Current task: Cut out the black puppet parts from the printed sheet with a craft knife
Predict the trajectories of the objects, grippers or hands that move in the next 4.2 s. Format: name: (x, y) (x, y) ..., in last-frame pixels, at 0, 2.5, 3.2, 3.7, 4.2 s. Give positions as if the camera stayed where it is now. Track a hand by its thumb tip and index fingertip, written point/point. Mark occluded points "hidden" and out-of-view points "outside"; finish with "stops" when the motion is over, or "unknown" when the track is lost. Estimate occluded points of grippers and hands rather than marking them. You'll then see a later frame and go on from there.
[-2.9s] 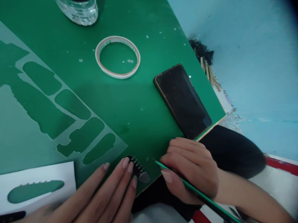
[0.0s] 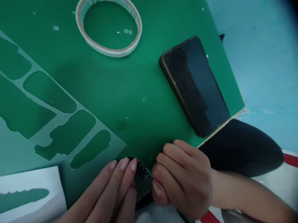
green craft knife: (176, 206) (193, 201) (196, 203) (272, 194) (259, 195)
small black cut-out puppet part: (141, 169) hidden hidden (138, 178) (136, 197)
right hand: (152, 175)/(157, 181) (166, 168)/(172, 190) (165, 168)/(175, 192) (194, 170)/(220, 197) unknown

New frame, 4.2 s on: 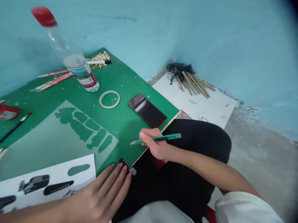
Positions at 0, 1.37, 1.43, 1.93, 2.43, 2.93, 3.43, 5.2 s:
green craft knife: (156, 139) outside (143, 217) outside outside (130, 160) (124, 157) (124, 157)
small black cut-out puppet part: (127, 166) outside outside outside outside (63, 175) (82, 123) (67, 94)
left hand: (122, 195)/(132, 178) outside outside outside unknown
right hand: (144, 132)/(143, 145) (123, 211)/(122, 198) (127, 196)/(126, 184) outside outside (126, 147)/(124, 137) (125, 139)/(121, 130) unknown

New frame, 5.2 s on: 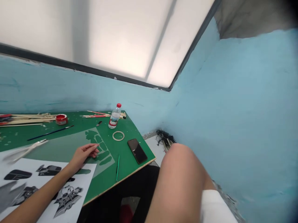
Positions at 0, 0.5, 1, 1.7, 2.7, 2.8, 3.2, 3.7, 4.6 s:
green craft knife: (118, 168) (118, 168) (118, 168) (118, 168) (118, 168) (118, 168) (118, 168) (115, 170) (118, 155)
white sheet printed with black puppet parts: (40, 192) (40, 192) (40, 192) (40, 192) (40, 192) (40, 192) (40, 192) (40, 192) (28, 211)
left hand: (95, 144)/(96, 144) (96, 145)/(97, 144) (97, 145)/(98, 144) (98, 145)/(98, 143) (99, 149)/(99, 147) (101, 149)/(100, 147) (65, 172)/(67, 165) (66, 160)/(65, 156) (65, 164)/(65, 158)

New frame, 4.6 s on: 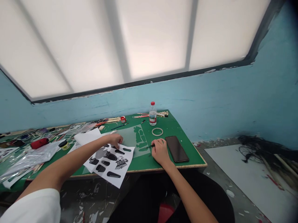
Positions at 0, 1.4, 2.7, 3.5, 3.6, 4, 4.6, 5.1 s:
green craft knife: (151, 146) (159, 141) (159, 140) (150, 150) (149, 150) (147, 154) (153, 155) (150, 139)
white sheet printed with black puppet parts: (109, 162) (138, 154) (145, 166) (138, 178) (140, 179) (144, 185) (150, 185) (151, 161)
translucent plastic sheet with cut-out holes: (128, 139) (128, 139) (100, 123) (130, 138) (129, 138) (132, 140) (135, 141) (123, 132)
left hand: (123, 145)/(124, 142) (125, 154)/(126, 150) (94, 135)/(93, 130) (115, 151)/(114, 146) (117, 154)/(117, 149) (122, 155)/(122, 150) (127, 160)/(127, 155) (111, 148)/(111, 145)
right hand: (149, 145)/(150, 140) (152, 141)/(152, 138) (155, 140)/(155, 139) (147, 153)/(148, 152) (146, 154)/(147, 152) (145, 162)/(145, 160) (156, 163)/(156, 160) (150, 145)/(150, 140)

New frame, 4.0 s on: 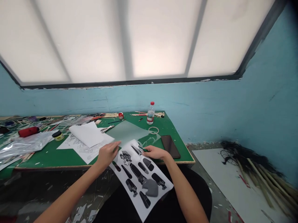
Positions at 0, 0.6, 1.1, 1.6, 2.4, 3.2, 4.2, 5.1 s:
green craft knife: (144, 149) (152, 151) (150, 136) (144, 130) (156, 161) (156, 161) (156, 162) (148, 158)
white sheet printed with black puppet parts: (140, 176) (146, 177) (149, 156) (142, 146) stops
translucent plastic sheet with cut-out holes: (128, 136) (128, 136) (116, 126) (121, 128) (126, 133) (123, 108) (124, 134) (122, 131)
left hand: (120, 148)/(120, 144) (124, 154)/(124, 149) (110, 141)/(110, 139) (122, 145)/(121, 139) (134, 154)/(136, 147) (111, 121)/(120, 112) (128, 153)/(130, 145) (125, 149)/(128, 142)
right hand: (142, 156)/(141, 155) (151, 157)/(151, 155) (147, 142)/(147, 137) (143, 136)/(143, 131) (155, 163)/(155, 157) (155, 163)/(154, 157) (155, 163)/(154, 156) (150, 159)/(146, 151)

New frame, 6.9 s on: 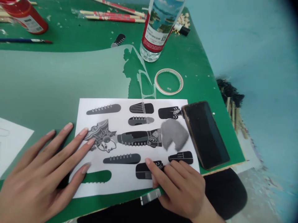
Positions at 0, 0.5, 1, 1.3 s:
left hand: (84, 171)/(95, 145) (80, 173)/(100, 151) (79, 166)/(96, 144) (87, 168)/(96, 144)
right hand: (162, 174)/(147, 159) (159, 174)/(152, 159) (157, 172)/(150, 156) (157, 172)/(150, 157)

